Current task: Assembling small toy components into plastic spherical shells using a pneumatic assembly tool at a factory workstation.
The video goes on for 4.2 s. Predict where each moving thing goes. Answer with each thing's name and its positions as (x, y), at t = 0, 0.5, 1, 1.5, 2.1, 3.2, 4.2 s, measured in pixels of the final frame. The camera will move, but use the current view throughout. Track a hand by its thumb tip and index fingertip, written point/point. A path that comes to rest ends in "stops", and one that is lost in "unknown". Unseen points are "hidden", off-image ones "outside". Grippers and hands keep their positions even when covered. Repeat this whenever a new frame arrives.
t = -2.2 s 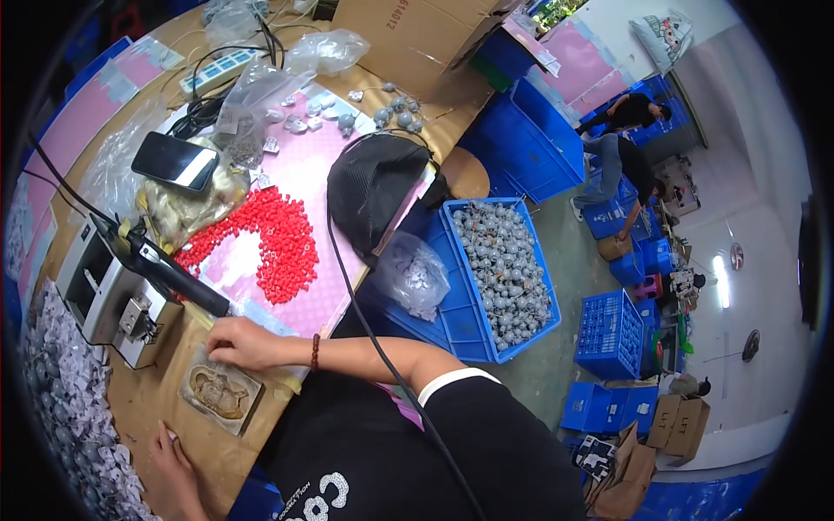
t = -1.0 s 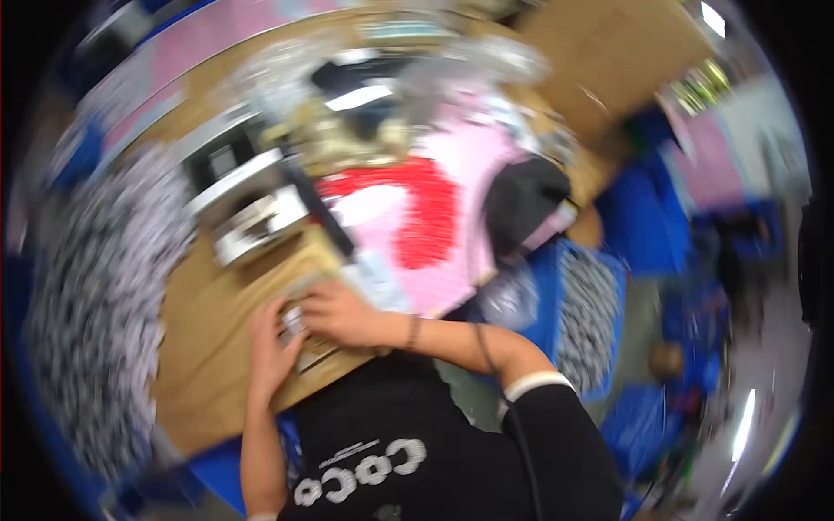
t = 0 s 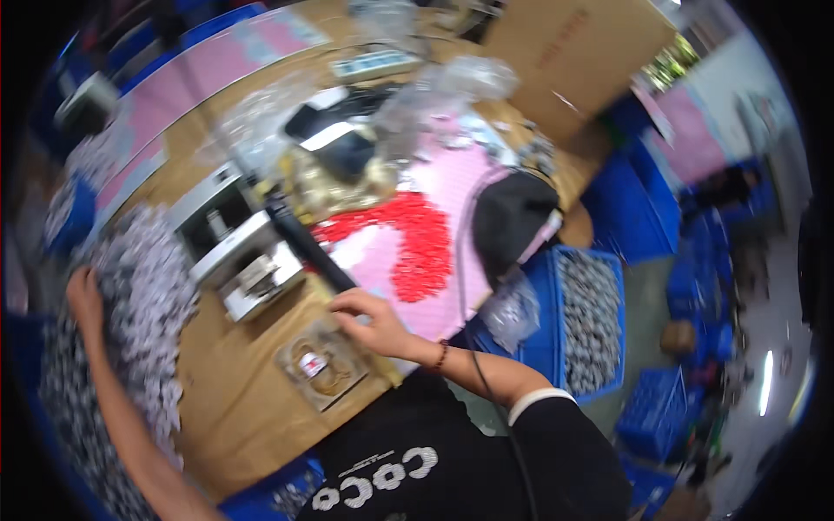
gray ball with cord: hidden (240, 396) (329, 413) (333, 398) (356, 338) (313, 346) (327, 347)
left hand: (101, 267)/(96, 249) (201, 339)/(206, 315) (314, 391)/(315, 375) (338, 404)/(326, 389) (326, 385)/(315, 361) (322, 378)/(312, 360) (322, 379)/(317, 367)
right hand: (341, 321)/(334, 311) (293, 351)/(278, 333) (331, 371)/(319, 366) (332, 366)/(314, 364) (359, 336)/(339, 327) (320, 354)/(301, 333) (330, 353)/(310, 333)

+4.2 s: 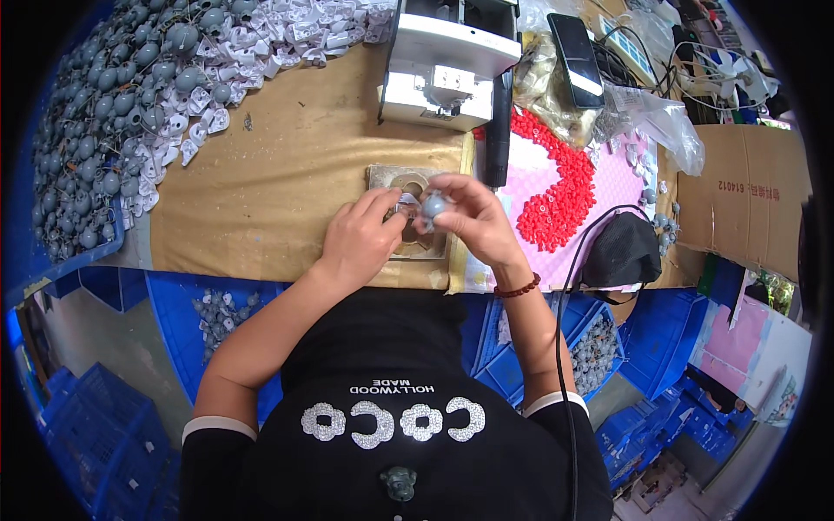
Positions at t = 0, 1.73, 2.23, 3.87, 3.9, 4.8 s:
black electric screwdriver: (498, 130) (507, 14) (496, 138) stops
gray ball with cord: (434, 206) (414, 208) hidden (415, 203) (415, 202) hidden
left hand: (395, 230)/(403, 215) (405, 218)/(407, 194) (403, 217)/(405, 195) (402, 222)/(404, 200) (402, 222)/(404, 200) (236, 259)/(241, 244)
right hand: (436, 214)/(433, 178) (447, 35)/outside (422, 167)/(459, 100) (436, 187)/(443, 169) (430, 189)/(435, 174) (552, 163)/(551, 155)

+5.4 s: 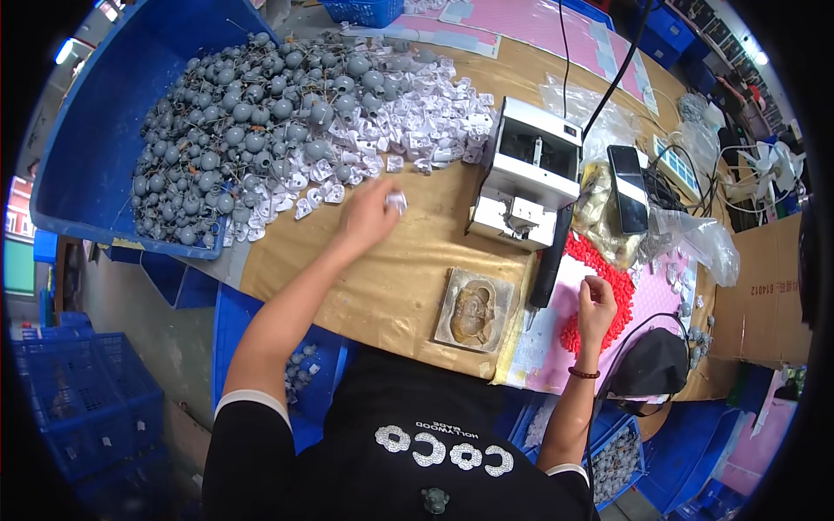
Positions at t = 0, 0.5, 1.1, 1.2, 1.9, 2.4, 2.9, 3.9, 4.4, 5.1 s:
small white plastic shell: (396, 202) (409, 273) (471, 304) stops
gray ball with cord: hidden hidden hidden hidden hidden (369, 80) (336, 117) (425, 326) (446, 350) hidden
left hand: (390, 209)/(394, 197) (404, 284)/(402, 266) (468, 316)/(478, 292) (462, 303)/(471, 273) (350, 81)/(363, 59) (390, 92)/(396, 68) (342, 119)/(349, 99) (431, 341)/(439, 329) (456, 356)/(452, 349) (456, 333)/(476, 308)
right hand: (584, 286)/(586, 281) (530, 299)/(532, 294) (481, 318)/(483, 312) (477, 319)/(476, 312) (495, 316)/(497, 303) (513, 302)/(513, 294) (507, 303)/(506, 295) (495, 323)/(490, 312) (481, 323)/(475, 308) (509, 327)/(499, 313)

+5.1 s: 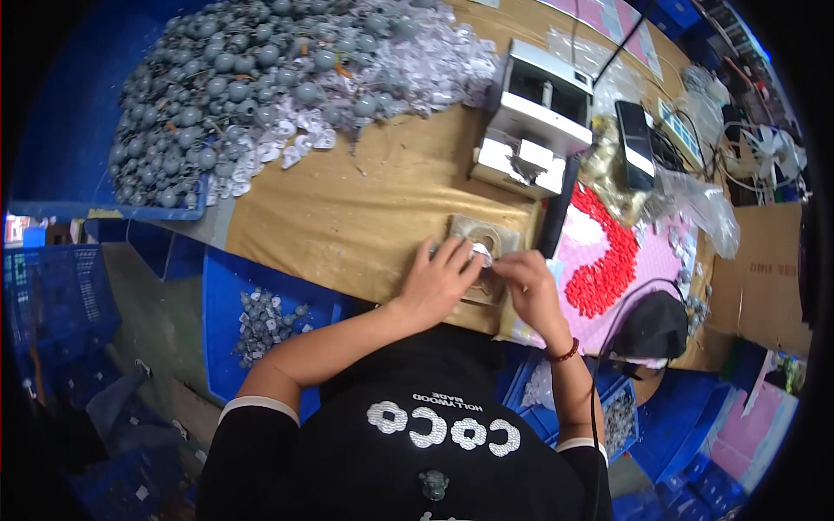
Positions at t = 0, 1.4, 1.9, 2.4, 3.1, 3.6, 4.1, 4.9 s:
black electric screwdriver: (556, 208) (556, 208) (556, 208) (582, 188) (601, 115) (593, 209) (591, 106) (574, 240)
left hand: (457, 284)/(479, 257) (454, 274)/(470, 260) (473, 263)/(484, 242) stops
right hand: (513, 278)/(504, 263) (487, 262)/(490, 234) (493, 252)/(504, 219) (560, 216)/(594, 198) (553, 108)/(583, 82) (531, 212)/(565, 166) (546, 101)/(570, 81) (501, 237)/(529, 200)

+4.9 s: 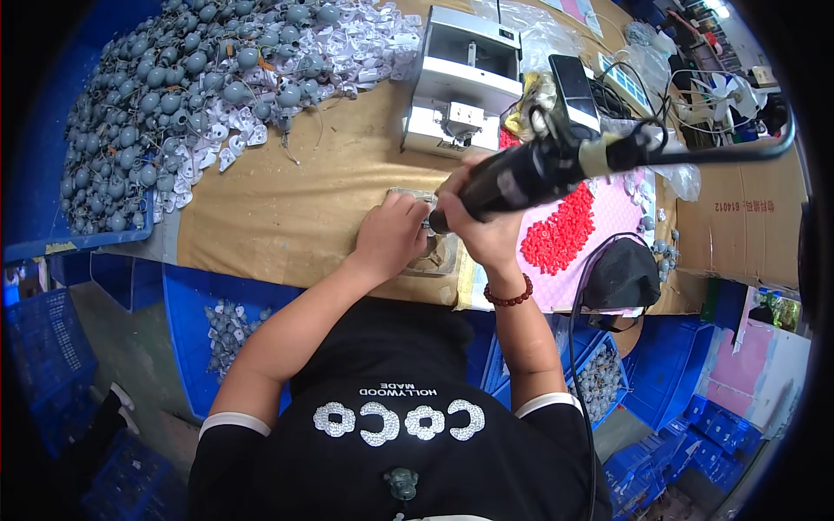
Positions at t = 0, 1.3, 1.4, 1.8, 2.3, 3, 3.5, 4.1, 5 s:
black electric screwdriver: (508, 182) (525, 148) (525, 155) stops
gray ball with cord: hidden (429, 218) (429, 219) (431, 224) (274, 315) hidden hidden hidden hidden
left hand: (419, 232)/(425, 213) (420, 235)/(421, 213) (419, 237)/(421, 216) (422, 236)/(424, 217) (280, 326)/(286, 304) (340, 82)/(352, 68) (416, 239)/(433, 225) (416, 234)/(432, 202) (316, 102)/(328, 86)
right hand: (439, 200)/(463, 158) (515, 167)/(535, 142) (500, 179)/(511, 156) (442, 190)/(443, 188) (481, 245)/(482, 238) (510, 77)/(510, 66) (560, 211)/(562, 203) (539, 226)/(542, 221) (425, 236)/(428, 232)

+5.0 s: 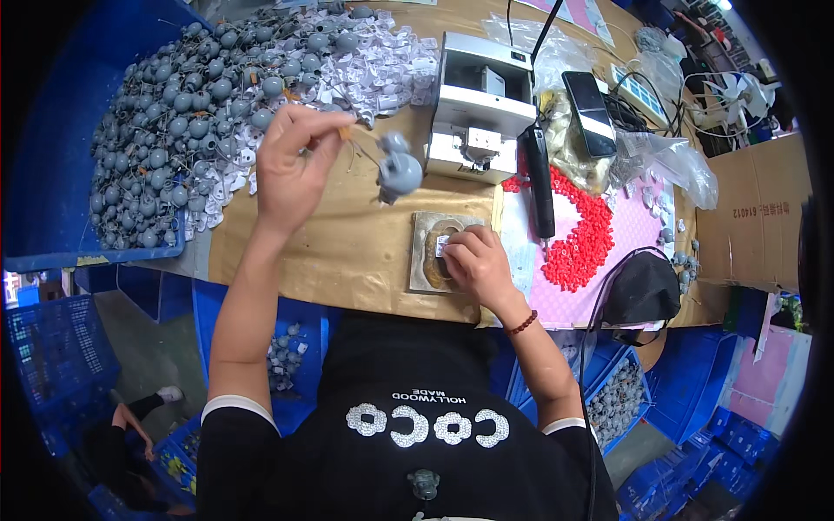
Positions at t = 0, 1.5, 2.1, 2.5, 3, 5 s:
black electric screwdriver: (538, 182) (538, 182) (538, 182) (538, 182) (538, 182) (525, 89)
gray ball with cord: (400, 173) (424, 282) (464, 265) (489, 254) (472, 236) (455, 239)
left hand: (340, 136)/(350, 122) (434, 287)/(435, 271) (426, 274)/(443, 249) (428, 267)/(446, 249) (427, 270)/(441, 249) (443, 256)/(445, 237)
right hand: (448, 257)/(450, 253) (454, 265)/(447, 251) (464, 267)/(454, 254) (497, 266)/(492, 245) (470, 247)/(472, 222) (482, 100)/(506, 72)

